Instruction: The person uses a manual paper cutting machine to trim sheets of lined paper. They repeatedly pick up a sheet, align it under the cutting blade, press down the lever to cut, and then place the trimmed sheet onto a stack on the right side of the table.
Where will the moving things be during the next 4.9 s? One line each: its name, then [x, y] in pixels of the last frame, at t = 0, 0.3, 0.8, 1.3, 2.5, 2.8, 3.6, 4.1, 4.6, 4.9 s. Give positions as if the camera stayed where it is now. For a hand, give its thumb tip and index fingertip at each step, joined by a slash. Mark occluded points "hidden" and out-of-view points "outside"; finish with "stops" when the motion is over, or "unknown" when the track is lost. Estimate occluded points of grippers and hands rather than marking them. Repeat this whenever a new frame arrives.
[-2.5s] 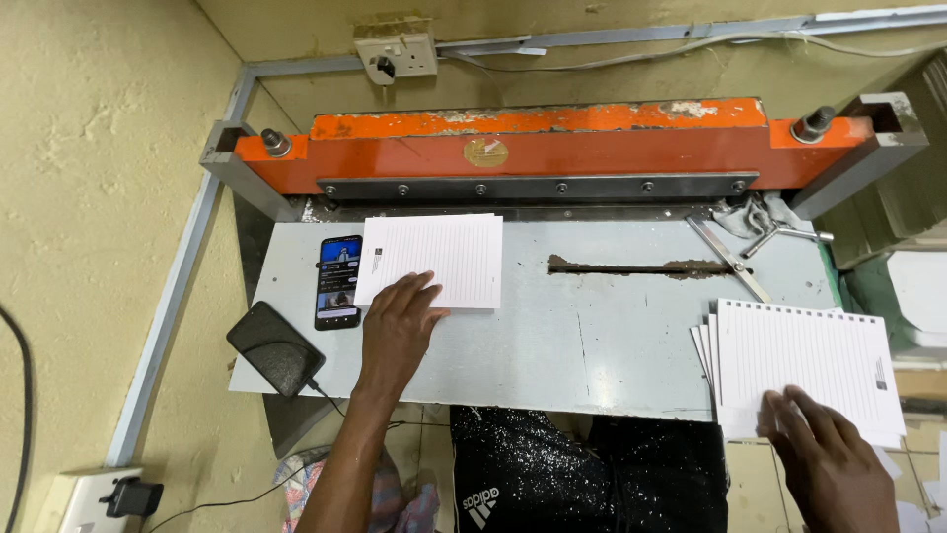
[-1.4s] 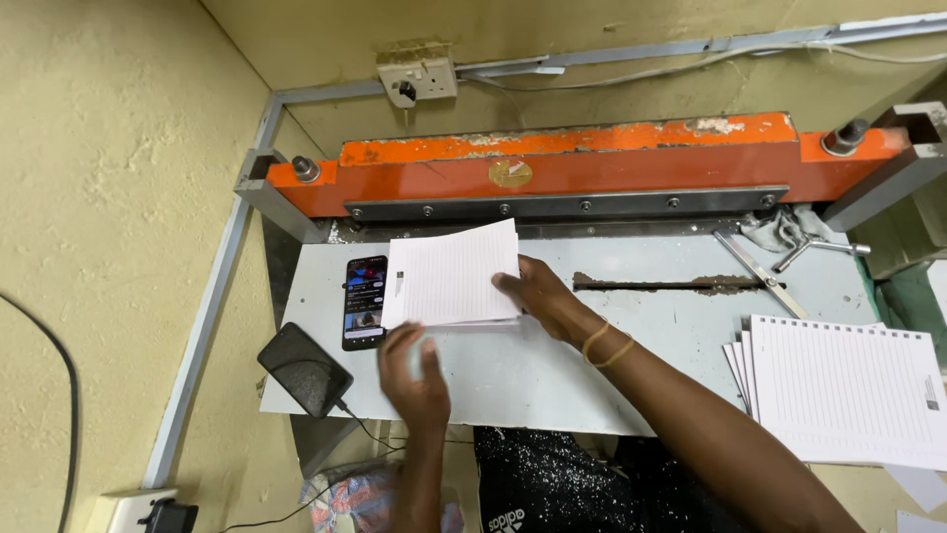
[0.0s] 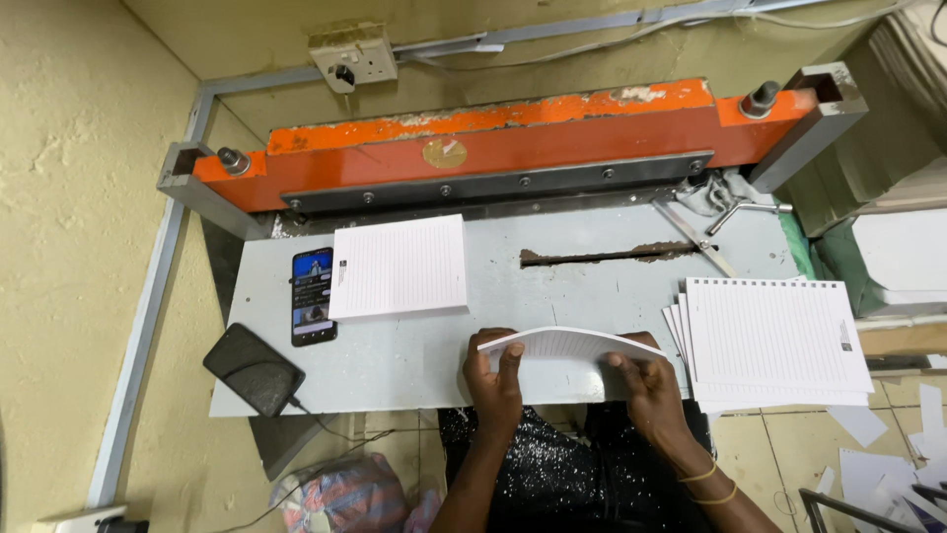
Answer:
batch of lined paper: [570, 345] [578, 297] [585, 233] [591, 228] [791, 289] [754, 334] stops
batch of lined paper: [400, 266] [400, 266] [400, 266] [400, 266] [400, 266] [396, 263] [551, 335] [570, 326] [586, 237] [589, 229]
left hand: [517, 343]/[513, 334] [529, 286]/[519, 276] [524, 261]/[515, 251] [531, 251]/[522, 238] [416, 301]/[417, 299] [400, 296]/[399, 293] [492, 340]/[494, 322] [511, 307]/[505, 299] [529, 261]/[520, 252] [531, 250]/[518, 236]
right hand: [614, 354]/[596, 363] [624, 352]/[602, 364] [616, 262]/[607, 266] [621, 256]/[614, 259] [799, 377]/[778, 359] [617, 329]/[594, 322] [593, 347]/[588, 369] [635, 376]/[621, 373] [616, 266]/[608, 273] [615, 251]/[608, 260]

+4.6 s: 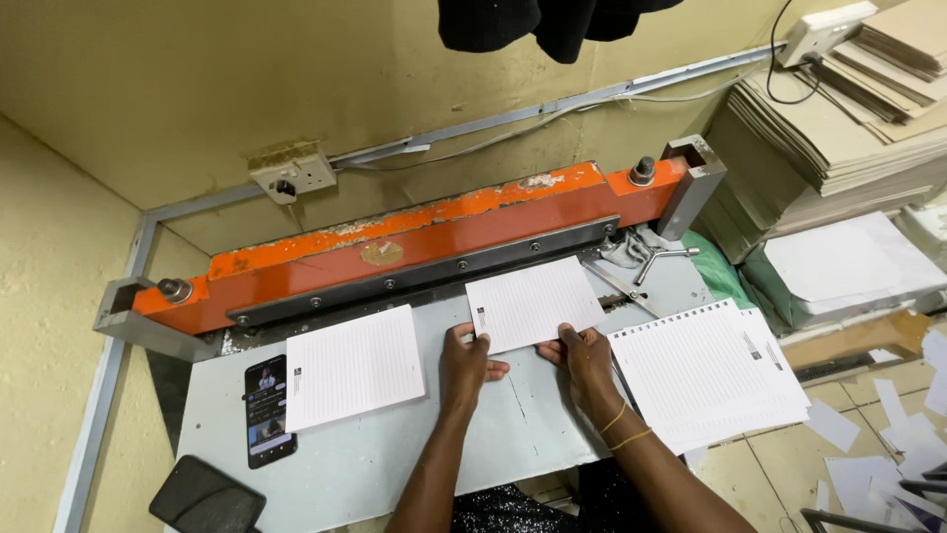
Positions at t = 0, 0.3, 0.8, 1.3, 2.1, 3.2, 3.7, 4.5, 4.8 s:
batch of lined paper: [533, 303] [533, 296] [535, 294] [538, 291] [711, 374] stops
batch of lined paper: [355, 366] [355, 366] [355, 366] [355, 366] [352, 360] [512, 406] [532, 368] [533, 291] [534, 292]
left hand: [482, 336]/[473, 327] [482, 325]/[470, 312] [486, 323]/[473, 311] [418, 424]/[420, 414] [373, 387]/[371, 384] [451, 426]/[455, 413] [480, 365]/[474, 357] [484, 322]/[470, 305] [478, 326]/[465, 317]
right hand: [565, 326]/[560, 333] [562, 312]/[558, 321] [564, 309]/[561, 318] [562, 310]/[567, 315] [603, 386]/[588, 381] [557, 404]/[556, 397] [581, 419]/[562, 431] [560, 314]/[554, 318] [562, 313]/[558, 317]

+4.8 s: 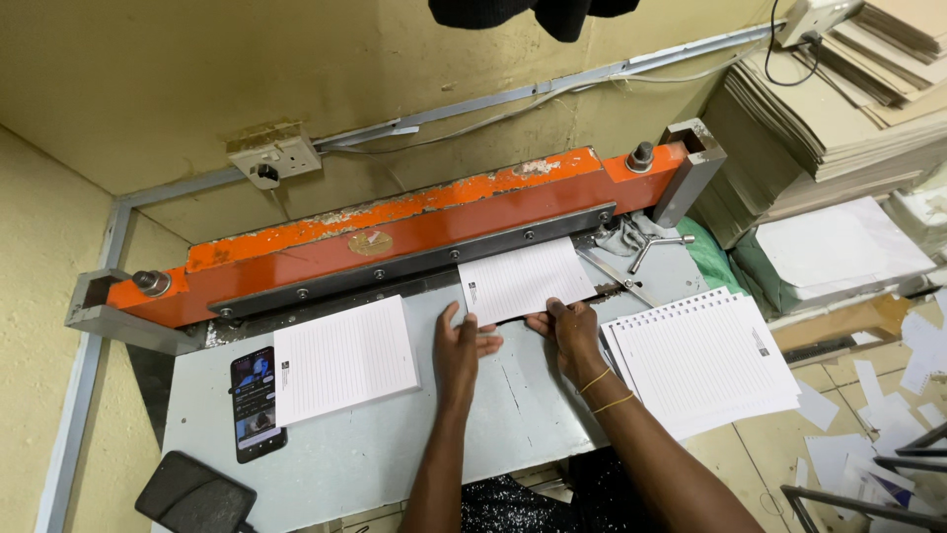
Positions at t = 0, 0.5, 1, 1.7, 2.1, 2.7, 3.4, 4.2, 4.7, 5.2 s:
batch of lined paper: [525, 280] [525, 276] [712, 296] [689, 352] stops
batch of lined paper: [345, 360] [345, 360] [345, 360] [376, 391] [480, 400] [507, 383] [525, 288] [525, 278] [526, 278] [746, 324]
left hand: [469, 316]/[456, 306] [399, 438]/[398, 423] [362, 390]/[360, 388] [371, 451]/[367, 438] [408, 421]/[422, 412] [459, 392]/[449, 387] [472, 321]/[461, 313] [468, 324]/[455, 312] [371, 418]/[372, 408] [364, 390]/[360, 389]
right hand: [554, 301]/[550, 305] [550, 297]/[550, 301] [747, 340]/[740, 353] [404, 376]/[414, 356] [530, 387]/[536, 375] [556, 387]/[553, 395] [554, 309]/[545, 316] [552, 297]/[549, 300] [554, 297]/[553, 298] [768, 374]/[767, 365]

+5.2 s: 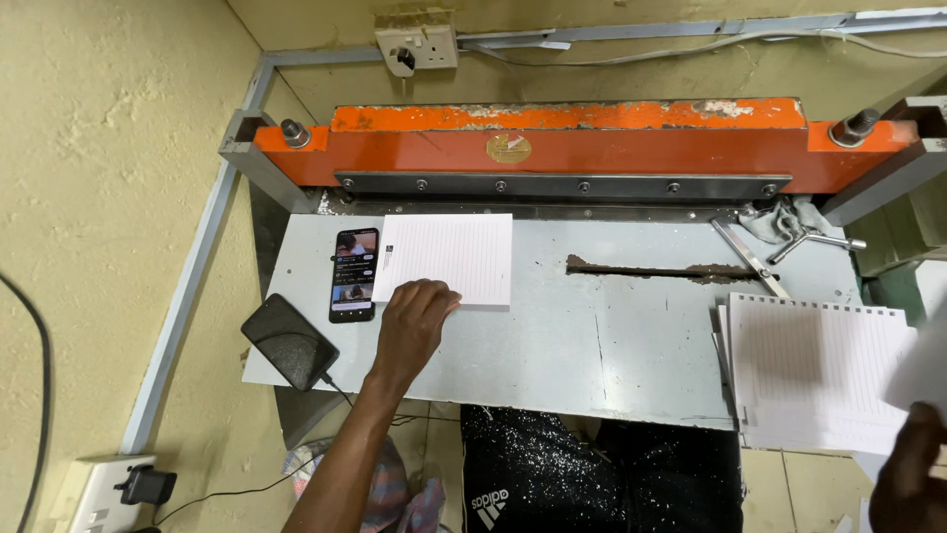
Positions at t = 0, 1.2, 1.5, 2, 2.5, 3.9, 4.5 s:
batch of lined paper: [923, 360] [821, 366] [821, 366] [821, 366] [821, 366] [821, 366] hidden
batch of lined paper: [445, 258] [593, 349] [607, 361] [614, 333] [644, 247] [647, 239] [842, 371]
left hand: [457, 300]/[454, 298] [515, 347]/[526, 323] [540, 352]/[543, 343] [560, 315]/[548, 298] [579, 272]/[565, 261] [467, 322]/[467, 312] [457, 291]/[458, 291]
right hand: [921, 422]/[923, 412] [648, 364]/[646, 347] [645, 370]/[645, 363] [664, 415]/[646, 412] [669, 282]/[658, 287] [670, 268]/[671, 273] [805, 436]/[816, 404]

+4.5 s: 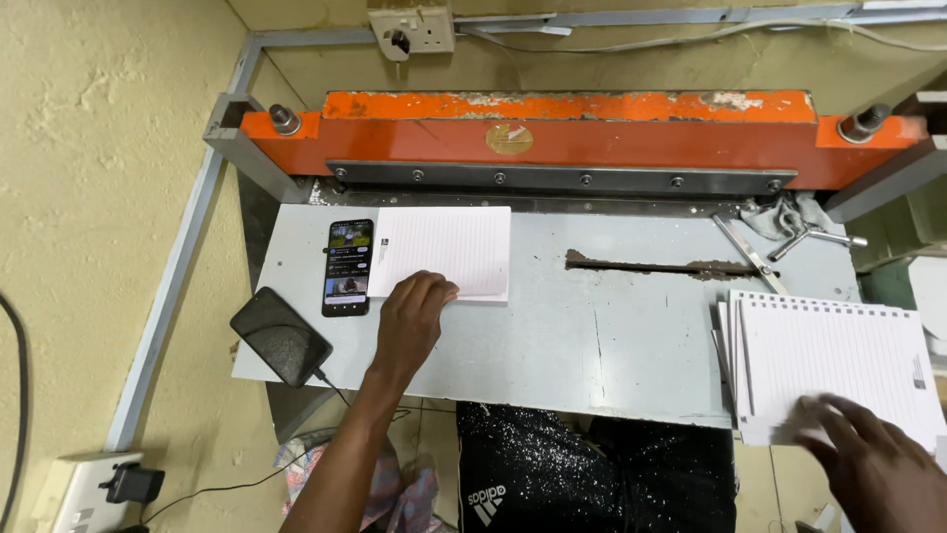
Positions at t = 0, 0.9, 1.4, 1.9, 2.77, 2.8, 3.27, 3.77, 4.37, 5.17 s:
batch of lined paper: [441, 252] [585, 342] [602, 361] [595, 354] [639, 240] [639, 240] [641, 237] [640, 237] [922, 336] [833, 369]
left hand: [452, 288]/[453, 288] [503, 334]/[503, 347] [542, 357]/[543, 344] [546, 346]/[539, 336] [574, 253]/[567, 242] [574, 252]/[567, 240] [579, 247]/[573, 230] [556, 317]/[556, 298] [459, 297]/[459, 292] [413, 319]/[411, 305]
right hand: [798, 437]/[809, 405] [646, 354]/[643, 334] [636, 374]/[633, 365] [639, 371]/[618, 378] [670, 270]/[661, 275] [670, 270]/[661, 275] [674, 268]/[666, 269] [671, 265]/[670, 269] [890, 413]/[876, 391] [483, 250]/[480, 249]

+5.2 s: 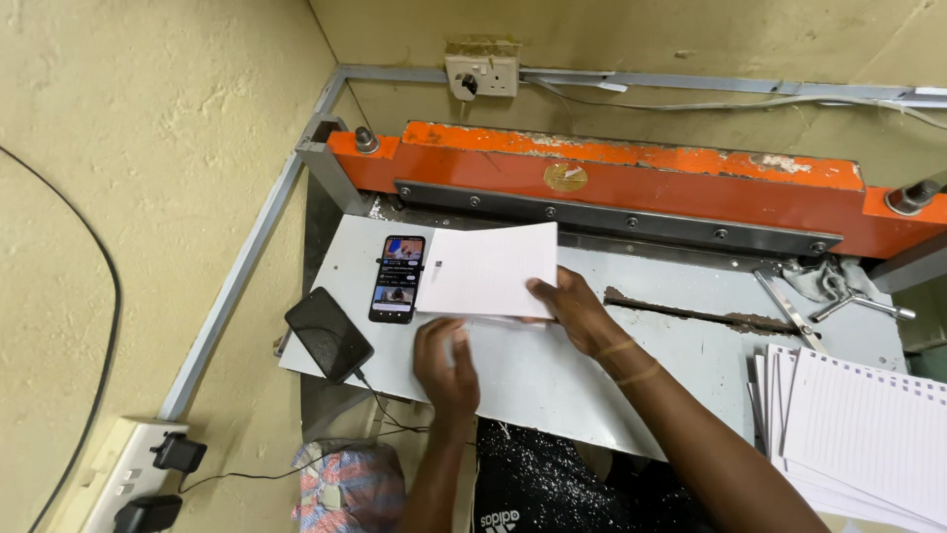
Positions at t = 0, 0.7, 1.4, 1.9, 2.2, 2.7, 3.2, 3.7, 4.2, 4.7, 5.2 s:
batch of lined paper: [488, 271] [640, 397] [669, 336] [692, 289] [695, 283] [686, 283] [686, 284] [943, 395] [871, 424] stops
batch of lined paper: hidden [489, 280] [489, 280] [489, 280] [489, 280] [489, 280] [489, 280] [489, 280] [487, 274] [486, 273] [557, 348]
left hand: [455, 337]/[454, 324] [575, 375]/[577, 367] [620, 320]/[603, 310] [620, 305]/[605, 288] [624, 290]/[612, 272] [619, 320]/[606, 301] [505, 332]/[509, 322] [497, 322]/[503, 318] [495, 312]/[498, 311] [490, 305]/[494, 306] [487, 339]/[484, 327]
right hand: [528, 280]/[523, 279] [679, 417]/[675, 406] [686, 394]/[669, 406] [702, 331]/[696, 330] [709, 317]/[703, 319] [706, 315]/[710, 322] [707, 312]/[707, 317] [916, 485]/[910, 497] [590, 313]/[573, 312] [558, 283]/[537, 301] [610, 354]/[590, 342]

